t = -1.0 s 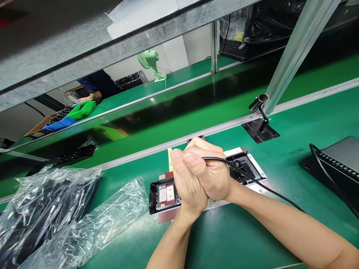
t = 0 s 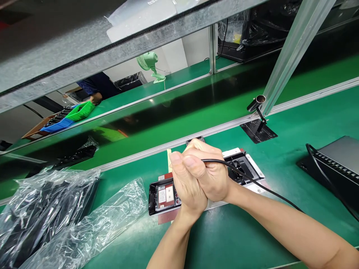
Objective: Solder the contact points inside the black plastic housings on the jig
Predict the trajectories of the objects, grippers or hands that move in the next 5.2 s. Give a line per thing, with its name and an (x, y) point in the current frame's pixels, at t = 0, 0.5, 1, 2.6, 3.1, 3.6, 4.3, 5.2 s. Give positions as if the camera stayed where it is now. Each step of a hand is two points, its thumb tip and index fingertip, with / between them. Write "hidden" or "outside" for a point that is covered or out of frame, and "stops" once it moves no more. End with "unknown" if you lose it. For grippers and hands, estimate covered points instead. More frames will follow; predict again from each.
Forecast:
yellow-handled corded soldering iron: (196, 170) (196, 170) (197, 171) (196, 171) (197, 172) (197, 174) (191, 186) (187, 184)
left hand: (182, 152)/(207, 169) (184, 153)/(204, 160) (184, 159)/(192, 160) stops
right hand: (184, 159)/(181, 177) (184, 157)/(183, 177) (183, 158)/(180, 175) (183, 158)/(179, 176) (183, 160)/(179, 176) (184, 161)/(181, 179) (184, 165)/(163, 162) (187, 153)/(193, 179)

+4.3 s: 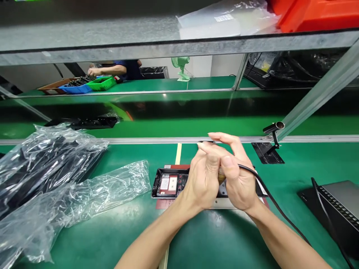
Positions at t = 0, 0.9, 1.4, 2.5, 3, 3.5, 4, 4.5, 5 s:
yellow-handled corded soldering iron: (221, 175) (215, 173) (213, 174) (214, 174) (213, 175) (215, 176) stops
left hand: (211, 155)/(230, 162) (201, 180)/(197, 165) stops
right hand: (223, 155)/(201, 148) (231, 145)/(222, 171) (231, 145)/(218, 171) (233, 145)/(219, 171) (233, 147)/(218, 173) (237, 147)/(220, 174) (237, 148)/(220, 174) (239, 148)/(221, 174) (241, 148)/(222, 173)

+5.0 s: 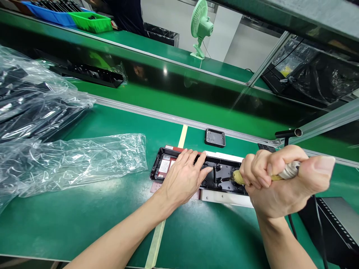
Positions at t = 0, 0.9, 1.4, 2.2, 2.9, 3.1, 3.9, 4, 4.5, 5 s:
right hand: (322, 148)/(275, 175) (313, 146)/(275, 174) (319, 147)/(277, 174) (320, 147)/(277, 177) (321, 149)/(276, 176) (322, 150)/(275, 177) (328, 151)/(274, 177) (328, 151)/(274, 177) (327, 150)/(273, 177) (321, 150)/(273, 177)

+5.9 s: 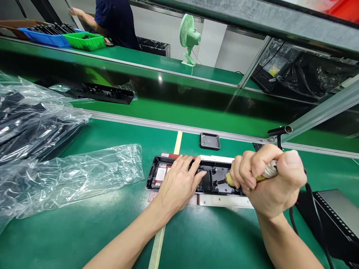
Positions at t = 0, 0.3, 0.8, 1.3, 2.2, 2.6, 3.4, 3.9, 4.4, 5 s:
yellow-handled corded soldering iron: (251, 176) (266, 174) (259, 157) (250, 156) (252, 151) (254, 161) (228, 143) (253, 151) (254, 147) (249, 149)
left hand: (203, 173)/(201, 158) (202, 173)/(200, 158) (201, 173)/(201, 158) (201, 173)/(201, 157) (200, 173)/(200, 158) (200, 153)/(199, 146) unknown
right hand: (280, 147)/(260, 177) (313, 145)/(280, 175) (309, 121)/(271, 152) (307, 121)/(259, 149) (270, 123)/(244, 146) (256, 124)/(239, 151) (228, 126)/(221, 113) (251, 121)/(227, 128) (250, 119)/(231, 125) (256, 117)/(235, 135)

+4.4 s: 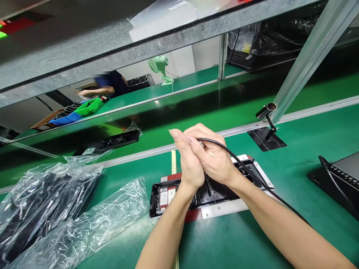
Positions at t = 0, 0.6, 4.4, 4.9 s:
left hand: (176, 129)/(201, 144) (179, 131)/(204, 137) unknown
right hand: (187, 137)/(179, 146) (190, 134)/(186, 153) unknown

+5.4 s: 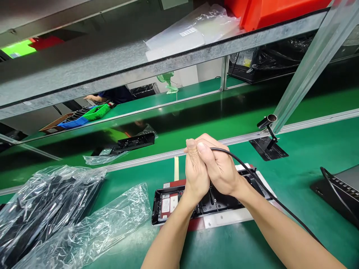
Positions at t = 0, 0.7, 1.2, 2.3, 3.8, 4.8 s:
left hand: (191, 138)/(210, 155) (194, 140)/(215, 154) (195, 146)/(206, 151) (200, 144)/(207, 153) (204, 144)/(204, 144) (197, 149)/(206, 151)
right hand: (199, 144)/(187, 158) (198, 144)/(193, 162) (198, 147)/(196, 164) (201, 146)/(197, 165) (205, 142)/(197, 162) (202, 148)/(199, 169)

